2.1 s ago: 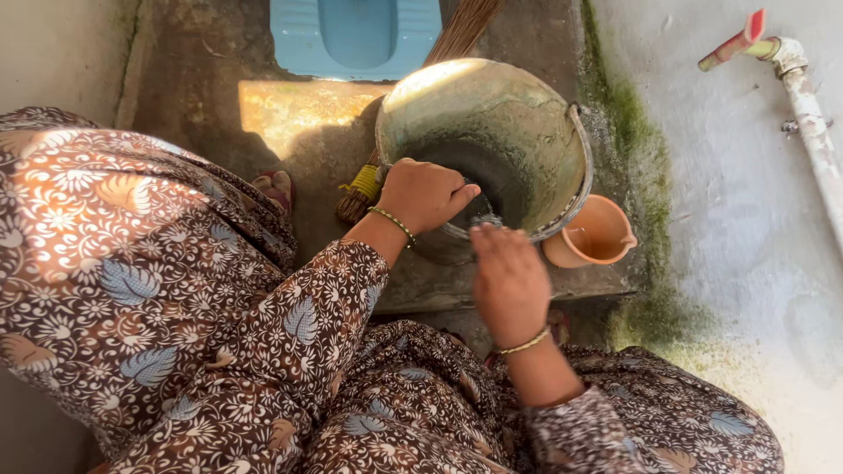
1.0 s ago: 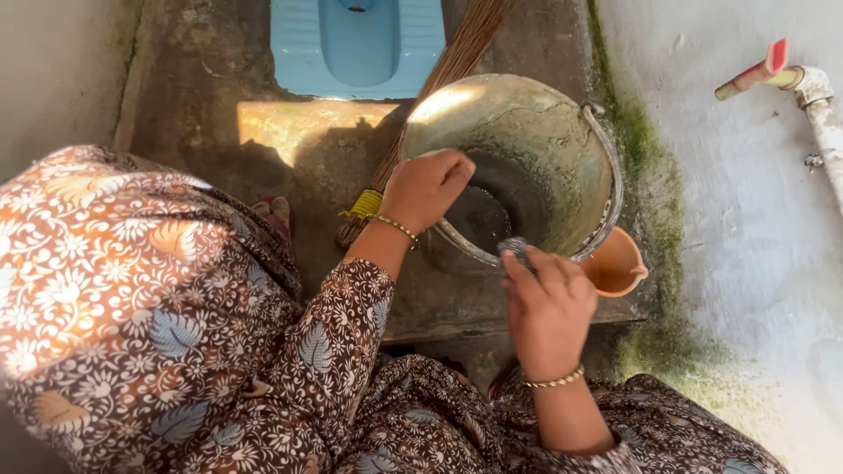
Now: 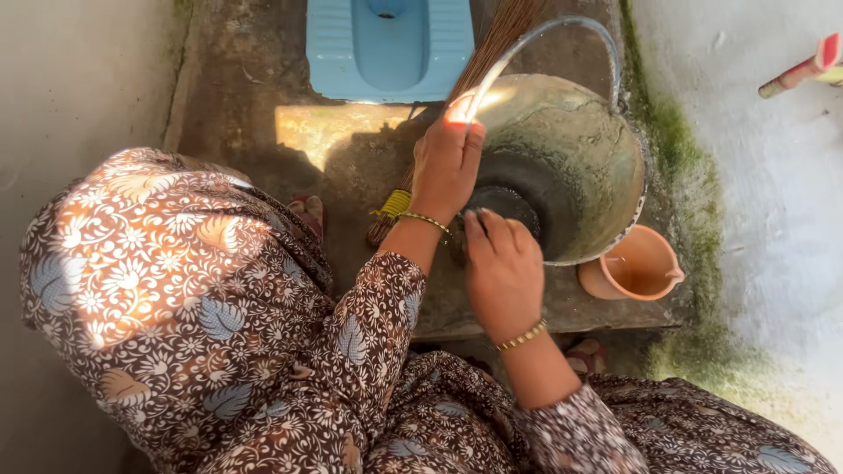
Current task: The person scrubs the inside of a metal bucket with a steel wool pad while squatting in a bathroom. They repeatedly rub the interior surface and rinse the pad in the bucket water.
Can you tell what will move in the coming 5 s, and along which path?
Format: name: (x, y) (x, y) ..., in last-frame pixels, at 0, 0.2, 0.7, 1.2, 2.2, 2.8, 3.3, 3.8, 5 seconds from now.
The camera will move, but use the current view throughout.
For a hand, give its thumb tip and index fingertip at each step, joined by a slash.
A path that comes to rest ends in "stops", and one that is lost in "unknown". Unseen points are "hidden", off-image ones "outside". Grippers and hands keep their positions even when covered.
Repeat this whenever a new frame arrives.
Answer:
metal bucket with handle: (548, 171) (538, 164) (534, 159) (530, 161) (528, 156) (520, 163) (514, 166) stops
steel wool pad: (472, 226) (479, 242) (526, 239) (577, 233) (613, 213) (597, 233) (604, 206) (608, 211) (613, 169)
left hand: (481, 125)/(477, 109) (488, 155)/(491, 122) (502, 182)/(515, 164) (530, 220)/(536, 207) (530, 227)/(529, 226) (548, 248)/(522, 253) (564, 254)/(534, 253) (561, 259)/(540, 255) (551, 262)/(542, 255)
right hand: (472, 246)/(469, 217) (491, 258)/(483, 228) (534, 270)/(521, 247) (581, 259)/(574, 236) (611, 228)/(623, 211) (591, 242)/(605, 234) (603, 212)/(612, 211) (608, 217)/(617, 216) (612, 175)/(622, 172)

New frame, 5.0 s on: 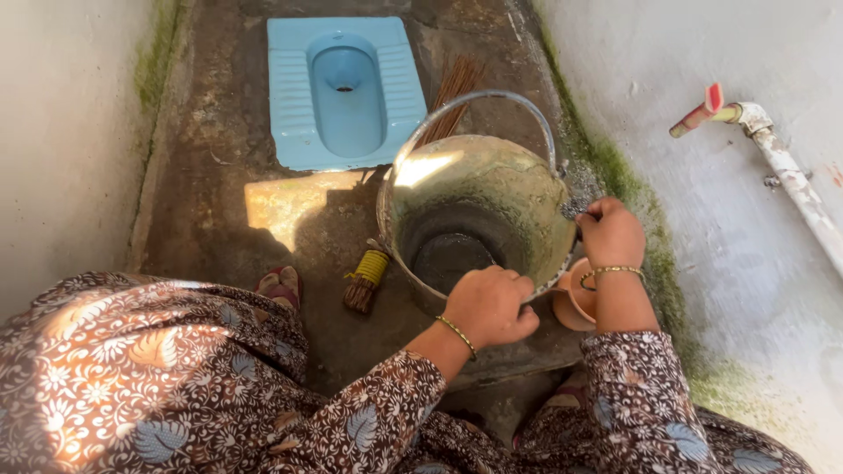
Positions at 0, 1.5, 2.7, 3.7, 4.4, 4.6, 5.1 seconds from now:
steel wool pad: (576, 209) (544, 273) (527, 291) (547, 284) (506, 288) (554, 277) (563, 263)
left hand: (524, 311)/(515, 303) (452, 233)/(439, 244) (497, 265)/(499, 242) (440, 231)/(460, 248) (488, 257)/(466, 281) (492, 263)/(473, 280) (495, 284)/(467, 292)
right hand: (576, 215)/(585, 211) (545, 279)/(555, 275) (529, 298)/(536, 296) (542, 293)/(552, 287) (508, 310)/(511, 308) (561, 282)/(563, 276) (576, 270)/(577, 264)

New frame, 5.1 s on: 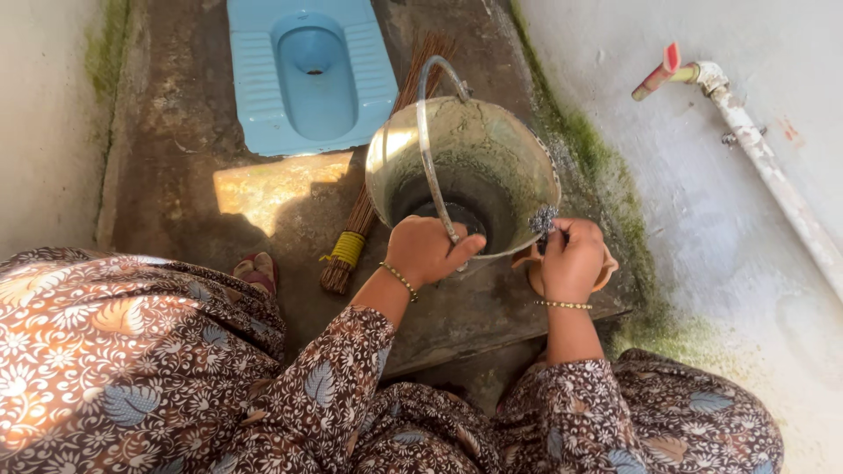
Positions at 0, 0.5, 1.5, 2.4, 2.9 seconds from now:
metal bucket with handle: (462, 179) (473, 195) (491, 189) (500, 181) (504, 198)
steel wool pad: (544, 224) (542, 261) (507, 249) (485, 275) (487, 284)
left hand: (480, 244)/(454, 256) (463, 242)/(442, 257) (415, 190)/(385, 160) (416, 185)/(402, 166) (415, 185)/(409, 168)
right hand: (557, 230)/(558, 224) (565, 239)/(566, 240) (500, 260)/(508, 235) (489, 275)/(472, 260) (483, 302)/(468, 281)

